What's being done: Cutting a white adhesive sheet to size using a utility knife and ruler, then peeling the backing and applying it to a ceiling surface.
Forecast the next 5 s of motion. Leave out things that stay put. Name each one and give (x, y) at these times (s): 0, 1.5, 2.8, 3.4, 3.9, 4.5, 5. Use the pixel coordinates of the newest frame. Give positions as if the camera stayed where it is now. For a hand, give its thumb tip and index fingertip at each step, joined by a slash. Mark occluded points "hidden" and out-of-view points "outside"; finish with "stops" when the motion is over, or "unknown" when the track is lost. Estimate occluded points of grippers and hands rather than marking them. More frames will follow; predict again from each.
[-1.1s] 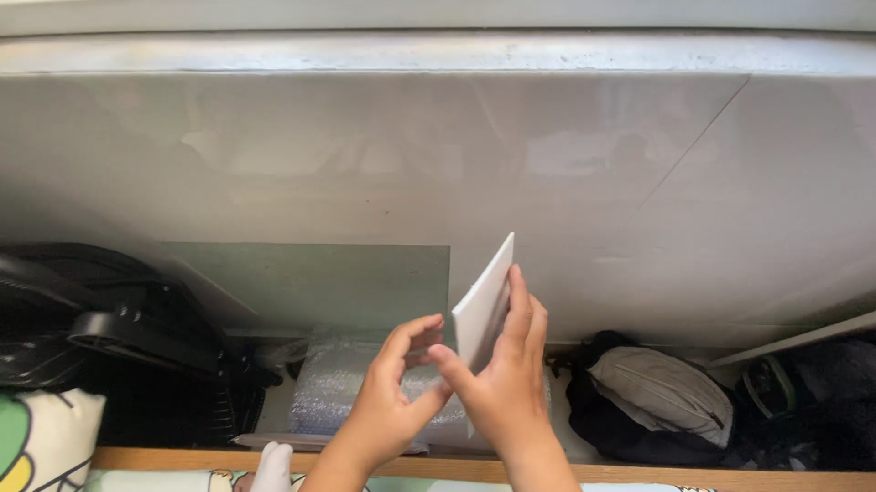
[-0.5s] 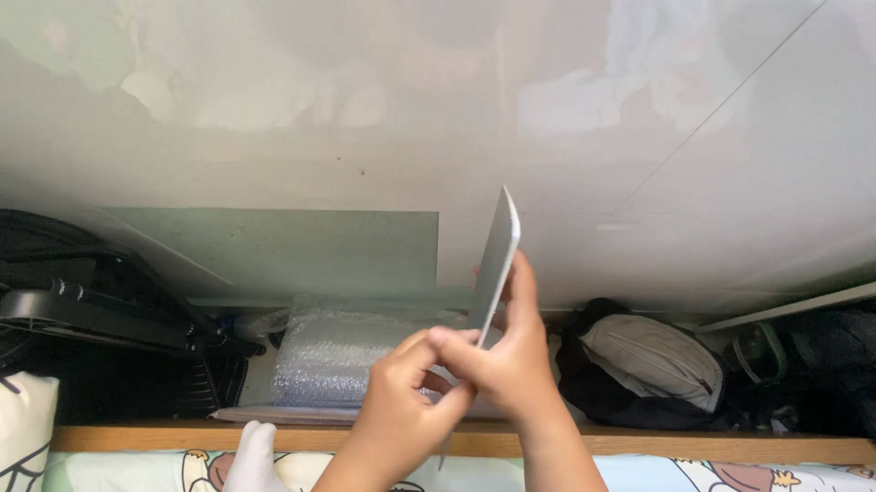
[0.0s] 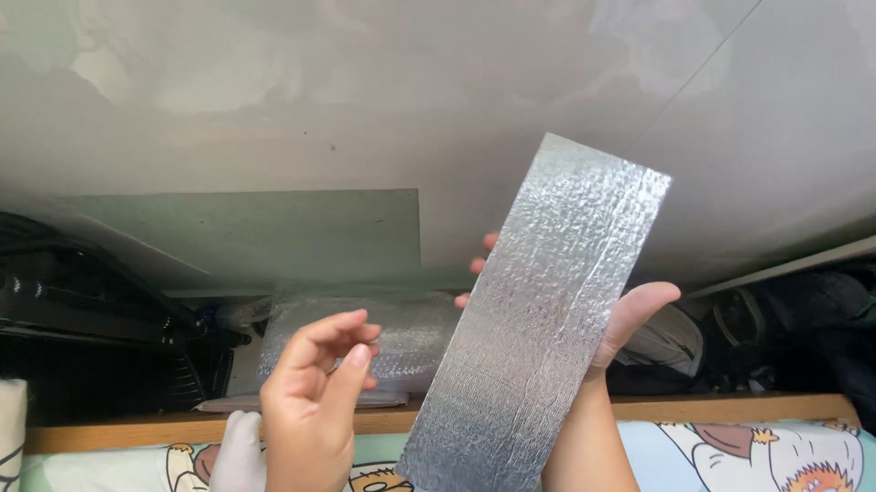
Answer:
white adhesive sheet with silver back: (539, 317) (446, 347) (409, 264) (397, 259) (385, 248) (387, 243) (394, 238)
left hand: (360, 351)/(360, 320) (376, 432)/(392, 322) (440, 280)/(354, 239) (434, 276)/(343, 243) (425, 269)/(339, 237) (381, 249)/(337, 235) (386, 251)/(349, 238)
right hand: (668, 301)/(522, 220) (476, 258)/(492, 242) (385, 278)/(407, 256) (455, 299)/(455, 303) (412, 294)/(434, 267) (424, 266)/(429, 262) (411, 274)/(429, 253)

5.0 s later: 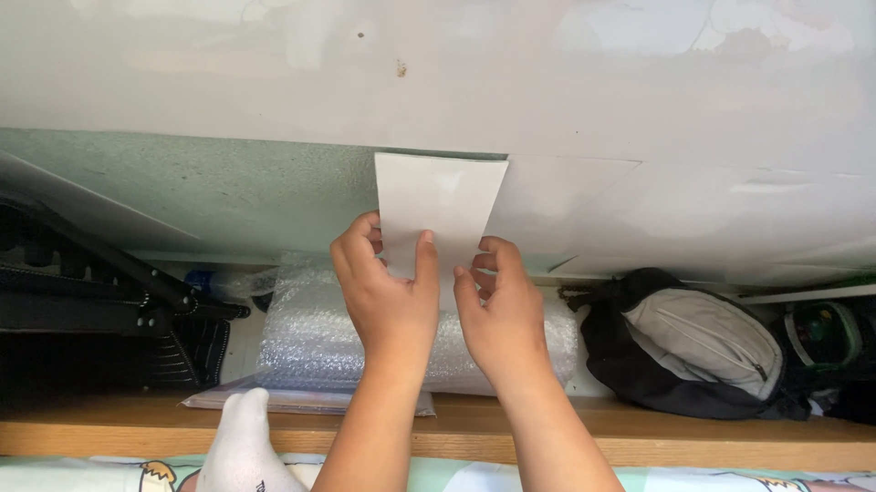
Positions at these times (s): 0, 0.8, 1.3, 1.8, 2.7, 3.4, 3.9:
left hand: (426, 239)/(376, 218) (426, 238)/(379, 221) (423, 234)/(378, 219) (425, 232)/(382, 215) (422, 231)/(383, 208) (423, 228)/(385, 205) (436, 232)/(402, 215)
right hand: (458, 273)/(480, 245) (456, 276)/(488, 241) (454, 279)/(487, 237) (457, 278)/(492, 235) (458, 278)/(494, 232) (454, 279)/(492, 230) (452, 289)/(493, 223)

